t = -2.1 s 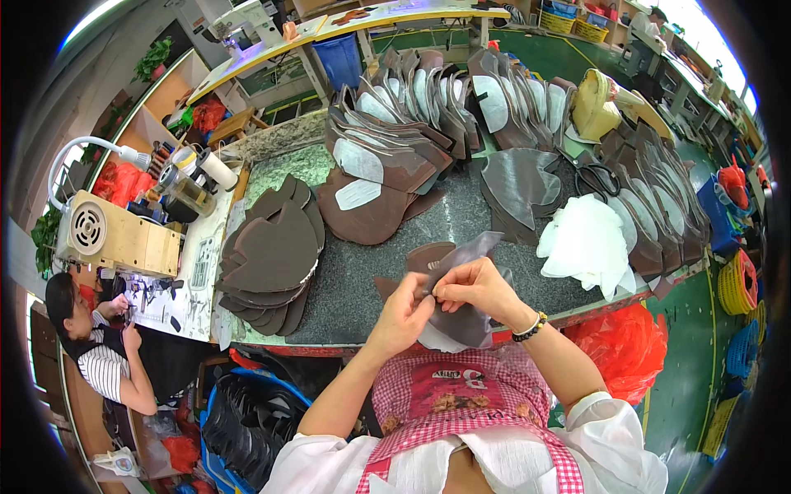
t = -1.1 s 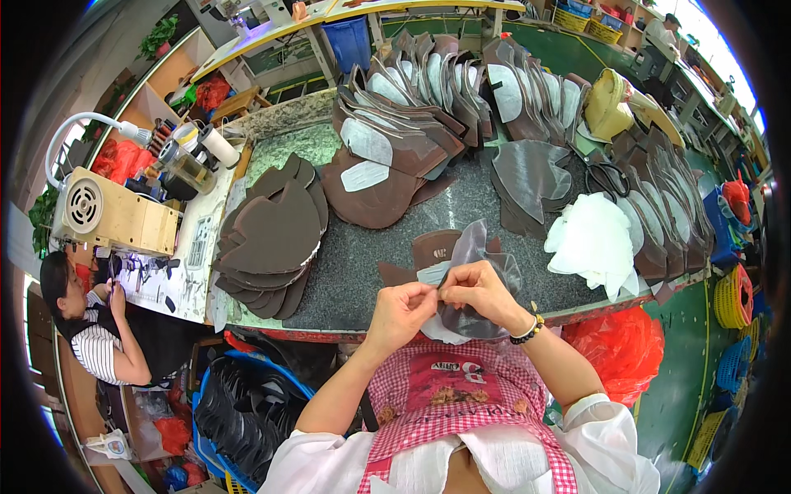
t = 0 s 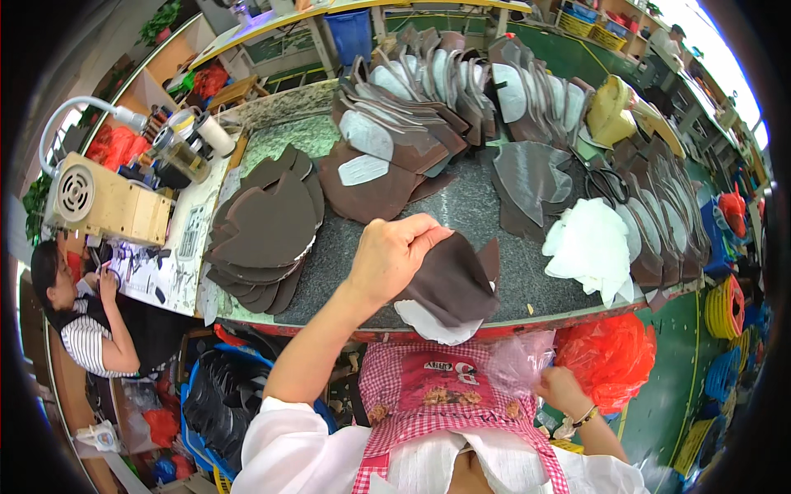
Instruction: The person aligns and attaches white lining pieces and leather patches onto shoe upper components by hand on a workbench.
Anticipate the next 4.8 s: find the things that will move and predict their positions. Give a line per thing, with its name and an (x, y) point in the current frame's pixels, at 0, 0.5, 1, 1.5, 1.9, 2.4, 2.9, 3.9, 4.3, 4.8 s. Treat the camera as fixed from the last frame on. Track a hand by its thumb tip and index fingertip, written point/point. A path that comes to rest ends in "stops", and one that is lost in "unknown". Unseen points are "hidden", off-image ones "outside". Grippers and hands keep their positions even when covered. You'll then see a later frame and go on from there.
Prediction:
dark brown lining piece: (450, 279) (457, 319) (461, 371) (443, 295) (441, 278) (423, 290) (278, 220) stops
clear plastic backing film: (519, 362) hidden hidden hidden hidden hidden hidden hidden hidden (519, 335)
white crescent lining piece: hidden hidden hidden hidden hidden hidden hidden (577, 247) (551, 253) (534, 236)
left hand: (441, 231)/(432, 232) (387, 335)/(407, 287) (423, 360)/(412, 348) (403, 286)/(399, 288) (401, 283)/(391, 291) (416, 338)/(427, 318) (343, 265)/(335, 243) (528, 306)/(534, 261) (526, 266)/(518, 233) (537, 272)/(539, 264)
right hand: (537, 386)/(544, 385) (505, 302)/(466, 296) (519, 328)/(523, 323) (493, 274)/(506, 277) (439, 334)/(434, 287) (432, 297)/(415, 263) (557, 238)/(563, 218) (585, 246)/(582, 242) (566, 264)/(565, 257) (527, 360)/(527, 357)

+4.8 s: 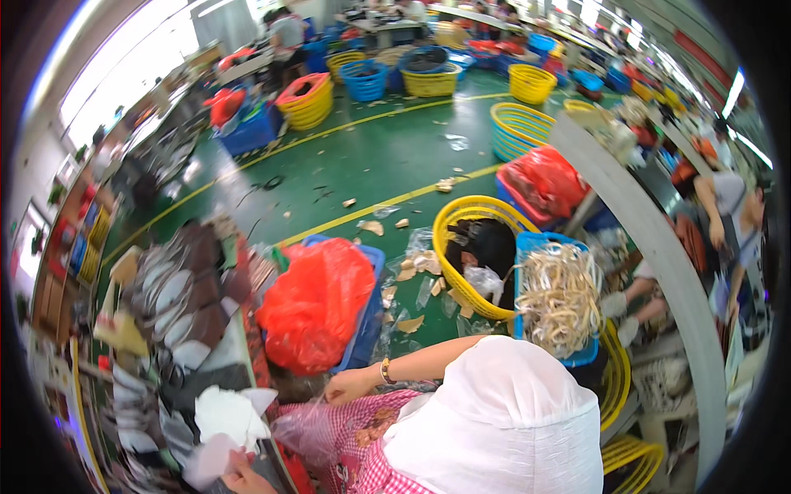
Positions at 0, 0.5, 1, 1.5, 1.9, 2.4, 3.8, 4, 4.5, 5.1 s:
clear plastic backing film: (305, 430) (294, 435) (340, 437) (341, 420) (341, 418) (310, 426) (294, 476) stops
white crescent lining piece: (213, 459) (230, 402) (255, 465) (252, 446) (253, 444) (243, 443) outside outside outside outside
dark brown lining piece: (181, 445) (181, 445) (181, 445) (181, 445) (181, 445) (181, 445) (181, 445) (181, 445) (181, 445) (238, 480)
left hand: (237, 450)/(233, 444) (248, 413)/(248, 414) (264, 473)/(266, 472) (270, 460)/(270, 462) (272, 459)/(271, 461) (255, 466)/(250, 463) outside outside outside outside
right hand: (329, 410)/(329, 405) (332, 403)/(340, 399) (328, 411)/(328, 404) (334, 402)/(330, 392) (338, 403)/(334, 395) (337, 407)/(334, 406) outside outside (231, 476)/(214, 476) (255, 487)/(252, 487)

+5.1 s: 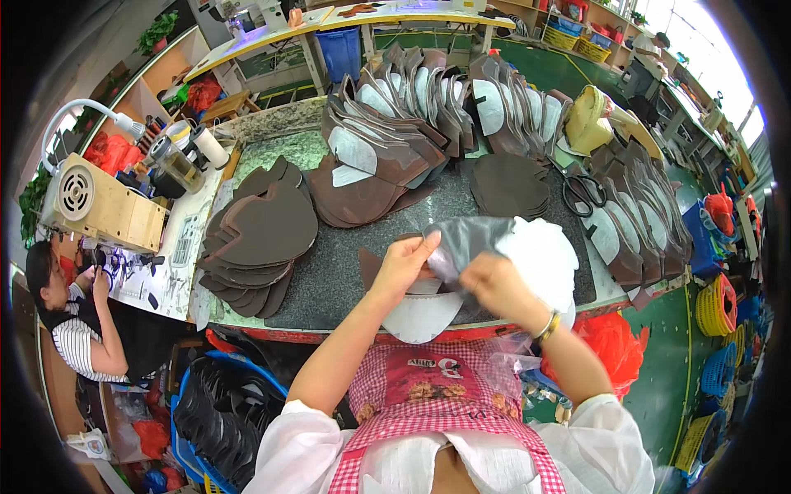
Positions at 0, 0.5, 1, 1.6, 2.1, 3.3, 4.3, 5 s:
dark brown lining piece: (470, 243) (477, 272) (483, 260) (467, 270) (440, 255) (436, 326) (418, 293) (421, 284)
clear plastic backing film: (463, 241) (488, 273) (520, 210) (473, 232) (450, 251) hidden hidden hidden
left hand: (428, 235)/(438, 247) (457, 248)/(463, 229) (495, 224)/(497, 215) (450, 244)/(458, 252) (409, 255)/(415, 262) (366, 318)/(429, 304) (377, 275)/(375, 280) (370, 277)/(358, 267)
right hand: (470, 272)/(467, 266) (468, 242)/(460, 246) (504, 234)/(499, 242) (463, 252)/(467, 265) (418, 279)/(421, 279) (482, 309)/(449, 307) (467, 286)/(483, 294) (398, 359)/(392, 303)

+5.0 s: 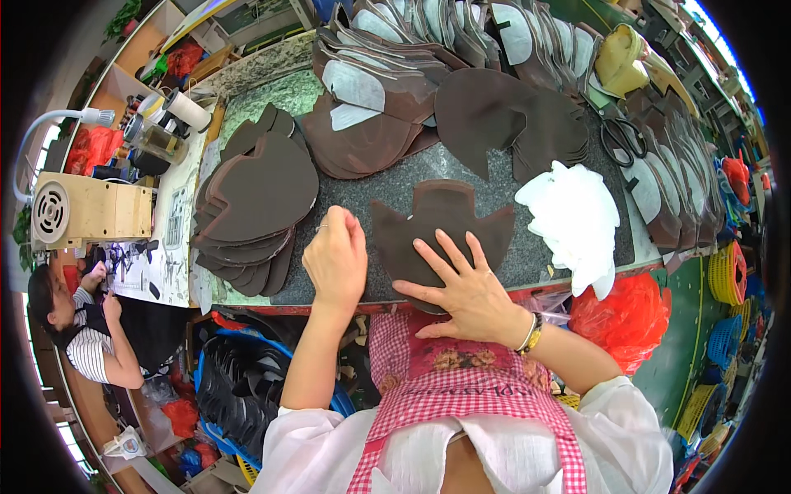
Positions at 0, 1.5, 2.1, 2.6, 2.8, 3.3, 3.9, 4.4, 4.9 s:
dark brown lining piece: (441, 241) (237, 185) stops
brown shoe upper with white patch: (356, 127) (356, 127) (356, 127) (369, 141) (412, 225) (437, 250) stops
white crescent lining piece: hidden hidden hidden hidden hidden (577, 217) (605, 204) (585, 232) (453, 291)
brown shoe upper with white patch: hidden hidden hidden hidden (392, 164) (404, 192) stops
stack of brown shoe uppers: (377, 74) (377, 74) (394, 7) (365, 38) stops
left hand: (380, 236)/(364, 226) (403, 183)/(380, 162) (406, 51)/(356, 10) (431, 178)/(390, 125) (461, 257)/(441, 207) (534, 255)/(536, 235) (543, 254)/(537, 236) (564, 246)/(563, 216) (405, 276)/(401, 263)
right hand: (421, 331)/(409, 268) (565, 220)/(577, 202) (561, 224)/(575, 209) (565, 224)/(578, 208) (571, 222)/(578, 198) (571, 227)/(580, 214) (615, 203)/(610, 191) (591, 203)/(575, 191) (488, 269)/(489, 260)

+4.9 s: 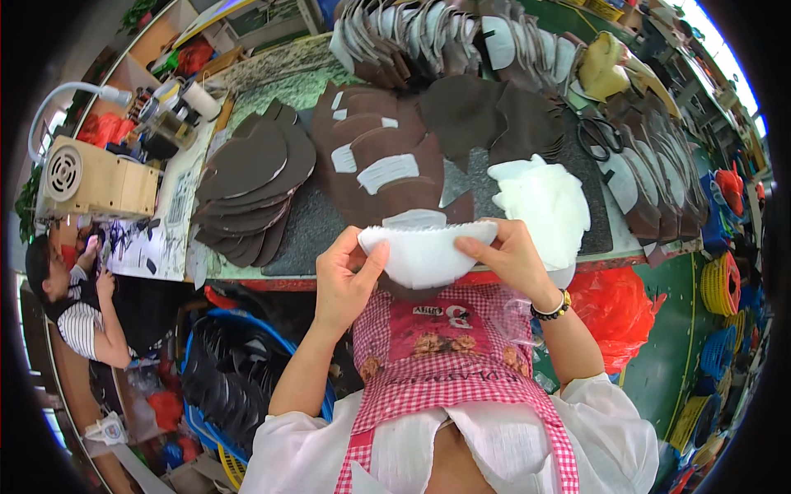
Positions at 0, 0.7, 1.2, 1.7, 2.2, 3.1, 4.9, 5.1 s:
white crescent lining piece: (424, 254) (413, 252) (415, 269) (415, 269) (415, 269) (415, 269) hidden hidden
dark brown lining piece: (461, 115) (461, 115) (476, 200) (458, 238) (448, 244) (481, 245) (412, 227) (405, 221)
clear plastic backing film: hidden hidden hidden (468, 200) (458, 207) (488, 299) hidden hidden
left hand: (383, 245)/(380, 235) (397, 288)/(420, 263) (423, 220)/(398, 167) (422, 228)/(425, 205) (409, 236)/(414, 239) (474, 178)/(469, 180) (374, 213)/(372, 215) (375, 216)/(364, 224)
right hand: (460, 244)/(463, 239) (453, 207)/(453, 178) (488, 186)/(487, 185) (428, 224)/(426, 219) (419, 238)/(416, 245) (519, 335)/(523, 331) (462, 215)/(477, 209) (410, 254)/(410, 201)

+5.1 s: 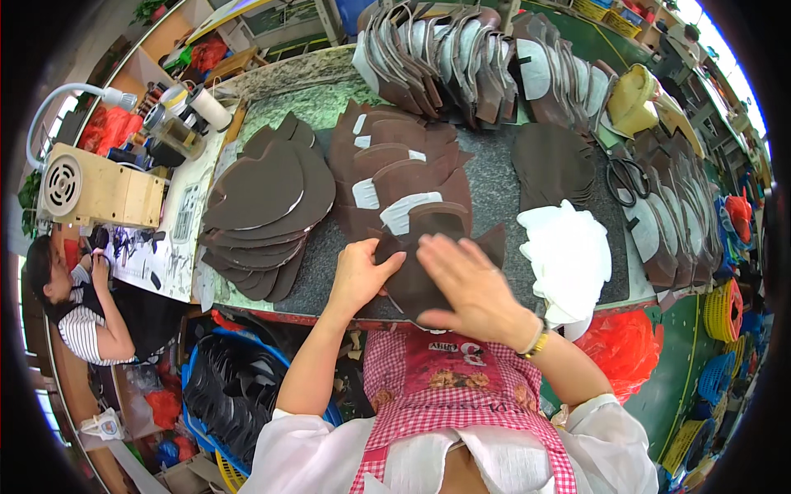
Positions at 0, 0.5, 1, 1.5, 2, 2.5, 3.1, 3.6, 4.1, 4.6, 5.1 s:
dark brown lining piece: (433, 266) (436, 270) (440, 277) (446, 282) (442, 278) (442, 273) (434, 270) (245, 207) (248, 197) stops
brown shoe upper with white patch: (412, 210) (412, 210) (412, 210) (412, 210) (412, 210) (412, 210) (412, 210) (412, 210) (444, 246) (438, 248) (438, 248)
white crescent lining piece: hidden hidden hidden hidden hidden hidden hidden (564, 241) (579, 234) (565, 245) (506, 315)
left hand: (399, 255)/(386, 260) (395, 307)/(405, 271) (414, 328)/(417, 267) (416, 329)/(431, 304) (422, 326)/(424, 307) (485, 282)/(485, 264) (455, 332)/(464, 302) (296, 250)/(284, 225) (476, 308)/(480, 267) (546, 296)/(545, 241) (475, 315)/(474, 315)
right hand: (435, 300)/(439, 246) (448, 253)/(443, 208) (456, 356)/(425, 311) (487, 291)/(494, 248) (445, 341)/(444, 320) (506, 236)/(508, 232) (480, 307)/(473, 269) (545, 280)/(567, 240) (582, 266)/(590, 245) (568, 270)/(578, 259) (543, 317)/(541, 285)

